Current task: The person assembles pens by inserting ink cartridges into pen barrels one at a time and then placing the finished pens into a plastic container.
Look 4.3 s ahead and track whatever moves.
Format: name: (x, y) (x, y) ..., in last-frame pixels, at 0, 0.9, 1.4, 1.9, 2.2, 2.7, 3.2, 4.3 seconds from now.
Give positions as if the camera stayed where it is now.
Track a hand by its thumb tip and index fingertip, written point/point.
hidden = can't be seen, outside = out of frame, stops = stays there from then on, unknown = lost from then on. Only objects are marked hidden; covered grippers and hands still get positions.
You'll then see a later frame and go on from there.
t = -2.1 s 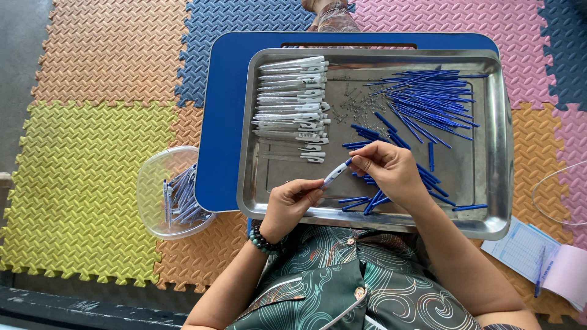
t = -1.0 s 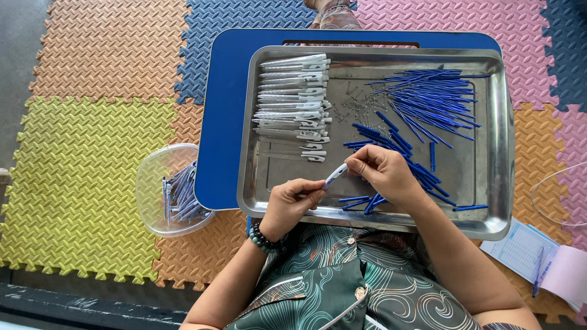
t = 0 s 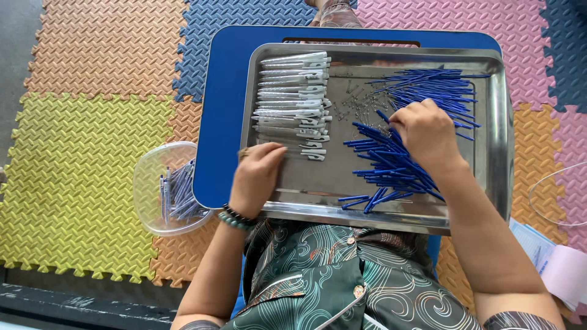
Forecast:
white pen barrel: (297, 151) (319, 166) (333, 177) (327, 177) (329, 177) (330, 177) (337, 182) (334, 178)
thin blue ink cartridge: (435, 131) (435, 131) (435, 131) (433, 131) (432, 131) (387, 160) (391, 160) hidden
small metal spring: hidden (366, 138) (358, 157) hidden hidden hidden hidden hidden
left hand: (279, 156)/(286, 151) (319, 176)/(321, 163) (332, 188)/(333, 175) (330, 185)/(330, 172) (327, 190)/(329, 175) (327, 189)/(330, 175) (333, 193)/(338, 182) (329, 187)/(330, 175)
right hand: (392, 124)/(397, 122) (366, 140)/(370, 128) (361, 154)/(364, 147) (423, 133)/(420, 131) (450, 144)/(453, 145) (415, 161)/(413, 158) (411, 149)/(422, 144) (395, 156)/(399, 154)

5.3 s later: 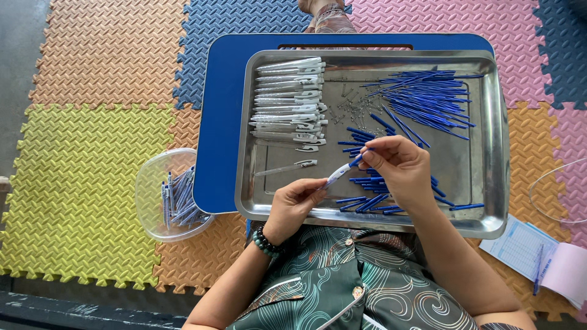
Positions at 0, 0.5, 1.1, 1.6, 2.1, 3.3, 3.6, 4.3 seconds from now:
white pen barrel: (327, 182) (329, 182) (329, 182) (329, 182) (149, 168) hidden hidden hidden
white pen barrel: (286, 169) (286, 169) (286, 169) (286, 169) (286, 169) (316, 175) stops
blue pen plunger: (359, 159) (357, 158) (352, 162) (352, 161) (159, 138) hidden hidden hidden
left hand: (325, 192)/(325, 179) (327, 194)/(326, 181) (327, 194)/(326, 183) (325, 195)/(326, 181) (151, 176)/(147, 169) (321, 184)/(320, 171) stops
right hand: (364, 156)/(367, 144) (360, 155)/(359, 149) (353, 160)/(349, 157) (353, 159)/(349, 159) (382, 120)/(384, 119) (377, 142)/(374, 137) (373, 142)/(369, 136) (366, 148)/(372, 143)

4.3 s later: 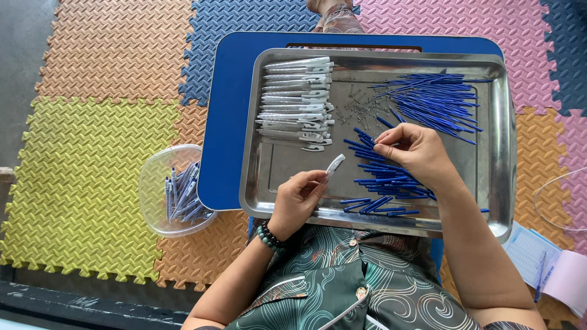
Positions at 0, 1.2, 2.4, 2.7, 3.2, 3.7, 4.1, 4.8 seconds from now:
thin blue ink cartridge: hidden (407, 128) (378, 153) (374, 157) hidden hidden hidden hidden
blue pen plunger: hidden hidden hidden hidden hidden (374, 132) (355, 156) (355, 156)
small metal spring: (374, 144) (348, 160) hidden hidden hidden hidden hidden hidden
right hand: (372, 149)/(379, 144) (347, 161)/(353, 156) (403, 153)/(402, 153) (400, 150)/(399, 151) (378, 130)/(376, 130) (377, 132)/(375, 132) (366, 153)/(362, 151) (361, 151)/(357, 149)

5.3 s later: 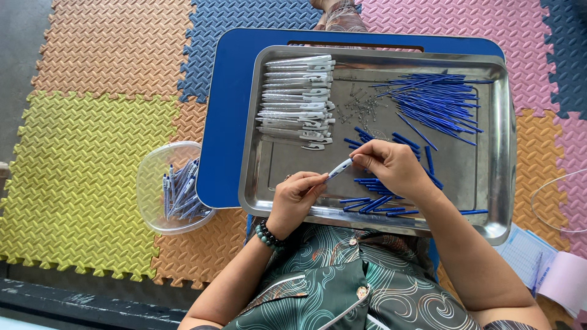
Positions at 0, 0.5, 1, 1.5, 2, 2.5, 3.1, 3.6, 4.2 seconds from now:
white pen barrel: (329, 176) (328, 177) (179, 155) hidden hidden hidden hidden hidden hidden
white pen barrel: hidden hidden (294, 132) (291, 133) (314, 160) (328, 179) (324, 176) (322, 175) (327, 180)
thin blue ink cartridge: (417, 132) (417, 132) (417, 132) (417, 132) (417, 132) (417, 132) (419, 132) (376, 157) (362, 159)
blue pen plunger: (352, 159) (351, 160) (190, 128) hidden hidden hidden hidden hidden hidden
small metal spring: hidden hidden (309, 192) (326, 184) (363, 161) (353, 167) hidden hidden hidden
left hand: (325, 185)/(327, 176) (325, 186)/(327, 177) (179, 164)/(176, 156) (268, 139)/(275, 133) (309, 164)/(317, 159) (326, 184)/(331, 175) (326, 190)/(324, 176) (324, 183)/(323, 173) (327, 187)/(328, 178)
right hand: (358, 156)/(350, 157) (355, 156)/(349, 159) (316, 196)/(320, 193) (330, 188)/(325, 180) (364, 161)/(370, 150) (350, 171)/(355, 167) (430, 139)/(434, 141) (404, 154)/(402, 154) (373, 149)/(371, 146)

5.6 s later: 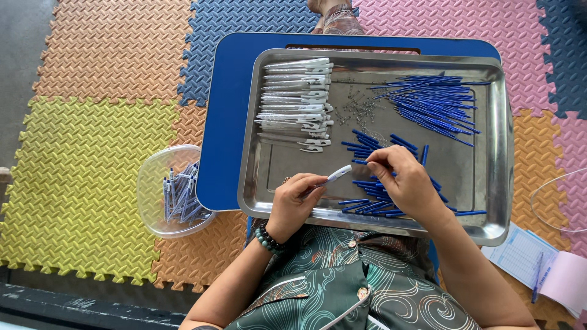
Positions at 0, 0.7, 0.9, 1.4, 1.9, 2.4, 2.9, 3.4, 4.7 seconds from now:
white pen barrel: (327, 180) (328, 180) (328, 180) (328, 180) (327, 182) (319, 176) (168, 178) hidden hidden
white pen barrel: hidden hidden hidden hidden hidden hidden (297, 139) (301, 141) (316, 178)
blue pen plunger: (364, 162) (365, 161) (360, 159) (354, 166) (352, 167) (347, 161) hidden hidden hidden
left hand: (323, 189)/(326, 178) (323, 189)/(327, 180) (324, 189)/(328, 181) (324, 189)/(327, 182) (325, 191)/(327, 183) (318, 186)/(322, 178) (167, 185)/(160, 177) (289, 145)/(297, 136) (316, 185)/(323, 172)
right hand: (371, 163)/(370, 162) (366, 162)/(372, 150) (368, 155)/(363, 148) (355, 164)/(352, 161) (356, 166)/(350, 163) (361, 157)/(357, 156) (365, 158)/(368, 158) (362, 171)/(368, 167) (450, 139)/(449, 132)

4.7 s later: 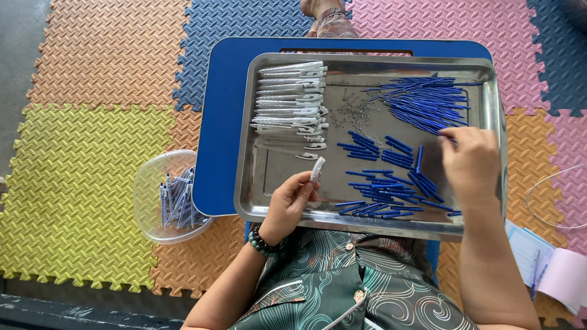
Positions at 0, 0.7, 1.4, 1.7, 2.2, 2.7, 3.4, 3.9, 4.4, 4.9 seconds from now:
white pen barrel: (311, 181) (323, 183) (332, 193) (327, 189) (328, 187) (333, 194) (330, 188) (330, 186) stops
thin blue ink cartridge: (438, 135) (371, 166) (365, 179) hidden hidden hidden hidden hidden hidden hidden
blue pen plunger: (420, 159) (420, 159) (420, 159) (420, 159) (418, 163) (364, 168) (358, 166) stops
left hand: (311, 188)/(318, 174) (320, 188)/(327, 178) (328, 197)/(339, 188) (323, 194)/(333, 181) (324, 197)/(333, 175) (327, 201)/(337, 185) (325, 198)/(333, 184) (324, 197)/(332, 181) (327, 195)/(333, 188) (327, 195)/(332, 188)
right hand: (443, 139)/(442, 132) (392, 169)/(390, 168) (373, 174)/(376, 169) (403, 160)/(419, 143) (407, 163)/(403, 151) (359, 176)/(361, 151) (351, 168)/(360, 155) (350, 170)/(356, 158) (364, 161)/(358, 156) (360, 164)/(360, 161)

